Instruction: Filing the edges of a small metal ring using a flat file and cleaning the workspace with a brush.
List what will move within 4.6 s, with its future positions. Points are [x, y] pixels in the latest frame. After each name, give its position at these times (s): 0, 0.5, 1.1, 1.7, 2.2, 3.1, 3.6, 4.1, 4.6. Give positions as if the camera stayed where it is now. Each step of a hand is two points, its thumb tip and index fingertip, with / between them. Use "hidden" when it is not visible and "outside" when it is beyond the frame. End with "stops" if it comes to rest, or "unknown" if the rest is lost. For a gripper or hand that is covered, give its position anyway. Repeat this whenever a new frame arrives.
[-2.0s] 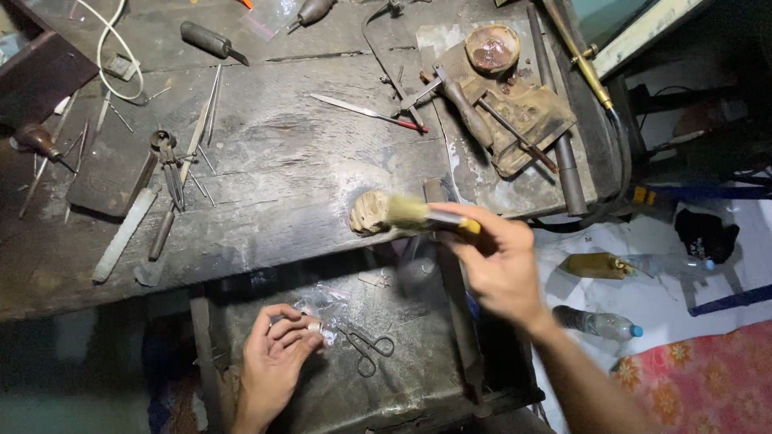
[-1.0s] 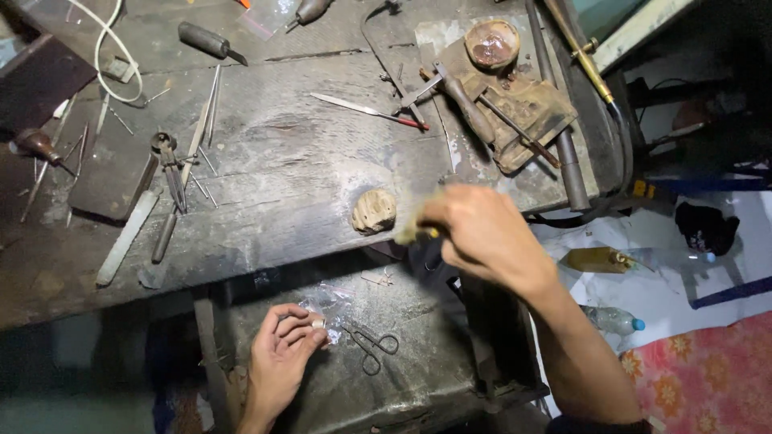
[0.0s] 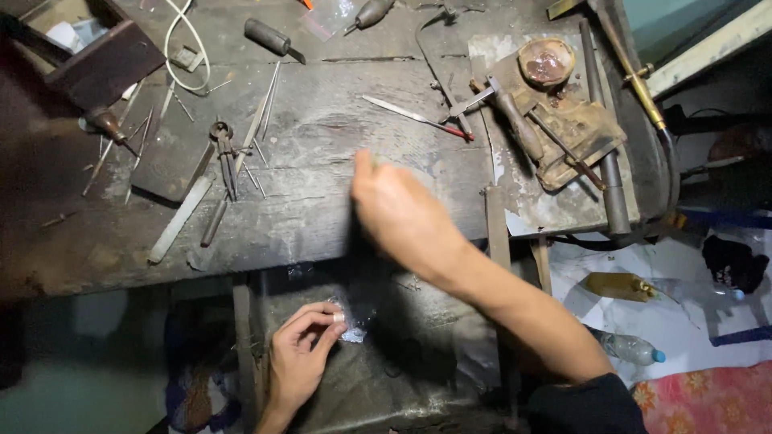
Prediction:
paint brush with yellow handle: [406, 210] [364, 191] [379, 296] [419, 290] [405, 375] [412, 367] stops
small silver ring: [339, 317] [334, 311] [349, 305] [362, 293] [375, 280] [364, 247] [359, 232] stops
left hand: [342, 325]/[342, 326] [334, 324]/[308, 306] [361, 318]/[343, 296] [390, 304]/[370, 286] [394, 292]/[361, 254] [372, 256]/[388, 222] [411, 309]/[433, 310] [290, 257]/[276, 227] [244, 186]/[243, 164]
right hand: [381, 191]/[367, 183] [391, 227]/[335, 181] [461, 355]/[401, 291] [475, 328]/[441, 286] [421, 366]/[411, 339] [435, 346]/[429, 331] [421, 338]/[444, 316] [475, 316]/[473, 306] [466, 321]/[472, 302]

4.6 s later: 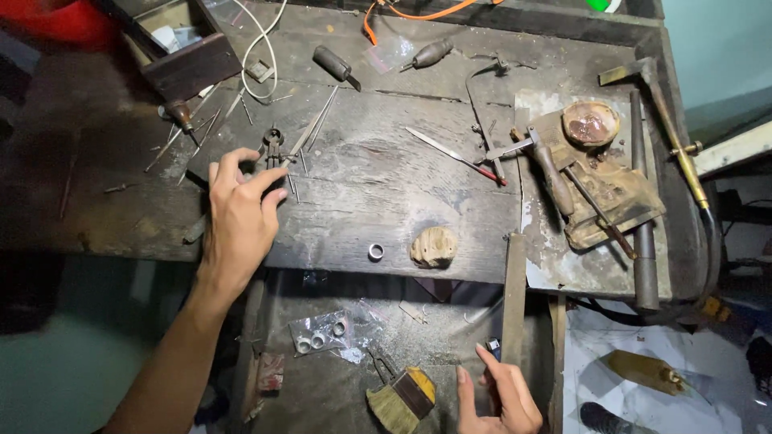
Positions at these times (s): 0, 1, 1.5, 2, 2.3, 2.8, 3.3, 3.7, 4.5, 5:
slim file with round handle: [294, 151] [294, 151] [294, 151] [294, 151] [294, 151] [294, 151] [293, 155] [298, 165] [324, 177] [324, 177]
left hand: [283, 191]/[286, 170] [269, 158]/[272, 142] [281, 107]/[299, 101] [235, 154]/[225, 127] [242, 186]/[214, 132] [237, 182]/[212, 136] [260, 200]/[261, 184] [287, 215]/[285, 193] [296, 154]/[309, 120] [405, 228]/[411, 220]
right hand: [465, 364]/[475, 346] [464, 358]/[465, 345] [464, 358]/[463, 351] [462, 357]/[459, 352] [460, 356]/[457, 351] [460, 356]/[455, 352] [461, 357]/[456, 353] [460, 355]/[455, 352] [461, 357]/[456, 356] [462, 360]/[461, 352]

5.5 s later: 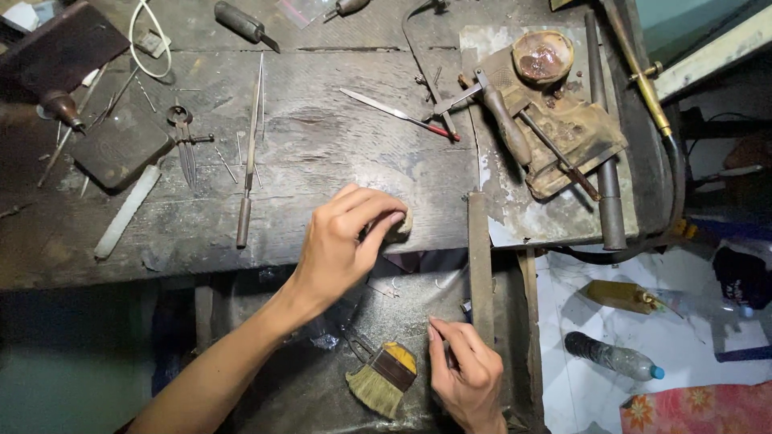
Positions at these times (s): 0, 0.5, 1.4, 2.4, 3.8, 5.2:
small hammer with thin dark handle: [557, 154] [557, 154] [603, 111] [447, 247] [475, 173] [487, 189]
left hand: [400, 215]/[403, 211] [401, 219]/[403, 213] [407, 228]/[408, 226] [401, 227]/[399, 224] [304, 267]/[302, 249] [494, 345]/[479, 334]
right hand: [432, 330]/[430, 322] [431, 328]/[431, 319] [615, 154]/[603, 146] [491, 317]/[486, 262] [489, 181]/[487, 177] [282, 294]/[254, 308]

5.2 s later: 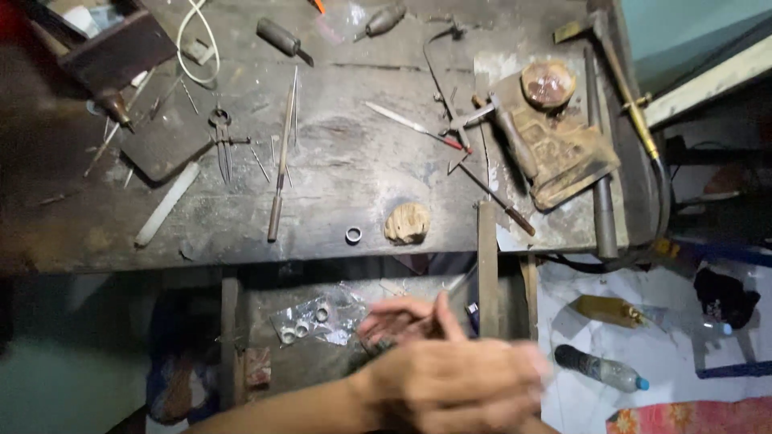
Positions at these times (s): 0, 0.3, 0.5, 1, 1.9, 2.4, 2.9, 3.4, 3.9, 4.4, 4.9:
small silver ring: [353, 235] [353, 235] [353, 235] [357, 229] [428, 213] stops
large flat file: [489, 289] [489, 289] [489, 289] [489, 289] [500, 276] [473, 262] [453, 267] [457, 255] [460, 166] [484, 165] [459, 204]
left hand: [500, 334]/[486, 324] [437, 376]/[466, 369] [405, 336]/[441, 320] [363, 251]/[358, 231] [433, 226]/[430, 215] [428, 224]/[429, 214] [431, 225]/[432, 213] [425, 220]/[428, 214] [424, 212]/[429, 214] stops
right hand: [318, 274]/[286, 289] [495, 294]/[427, 306] [395, 364]/[382, 353] [459, 329]/[462, 318] [472, 351]/[502, 323] [469, 362]/[470, 332] [453, 365]/[448, 340] [457, 356]/[449, 329] [449, 290]/[452, 262] [459, 280]/[463, 253] [451, 317]/[457, 287]

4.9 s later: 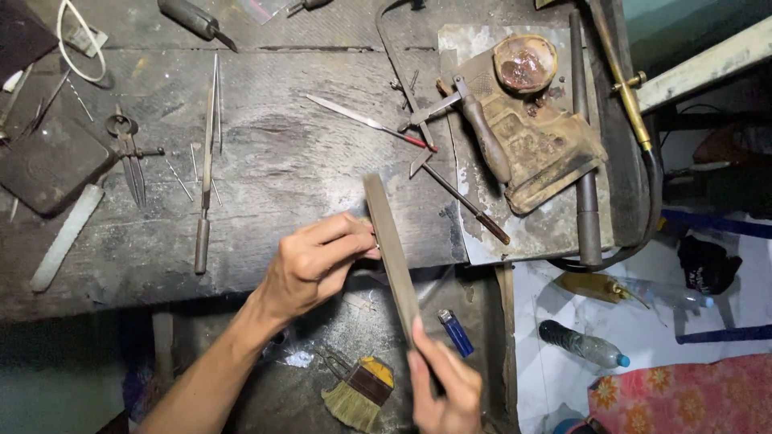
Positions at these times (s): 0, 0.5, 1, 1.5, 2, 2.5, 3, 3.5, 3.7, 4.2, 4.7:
large flat file: [392, 259] [410, 206] [387, 234] [407, 256] [363, 170] [410, 313] [359, 150] [397, 301] [363, 177] [404, 296] [364, 159]
right hand: [410, 353]/[415, 321] [424, 322]/[428, 289] [404, 333]/[410, 303] [421, 357]/[426, 329] [393, 283]/[394, 249] [429, 400]/[427, 372] [394, 263]/[390, 235] [409, 388]/[411, 360] [396, 289]/[397, 255] [415, 391]/[421, 362] [392, 270]/[392, 242]

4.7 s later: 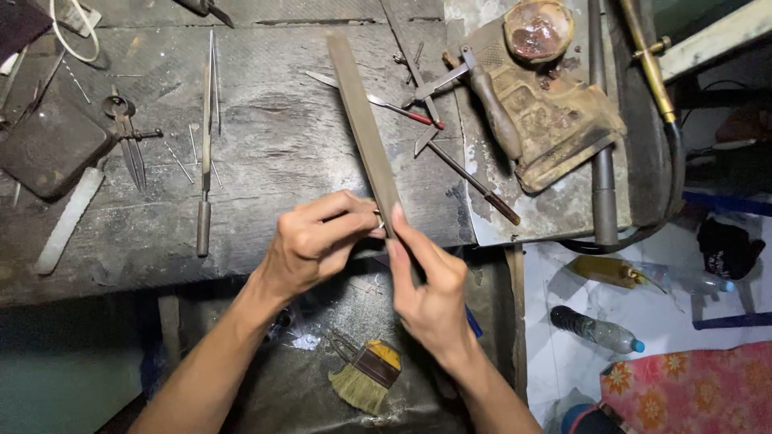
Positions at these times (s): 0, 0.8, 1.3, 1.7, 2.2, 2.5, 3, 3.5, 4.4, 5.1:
large flat file: [363, 133] [403, 191] [406, 297] [375, 147] [408, 300] [360, 144] [412, 293] [372, 150] [412, 206] [397, 166]
right hand: [395, 249]/[394, 220] [420, 292]/[424, 261] [428, 387]/[423, 357] [402, 260]/[409, 223] [425, 386]/[425, 362] [395, 257]/[396, 223] [434, 382]/[431, 352] [409, 262]/[409, 229] [419, 316]/[429, 287] [421, 282]/[423, 248]

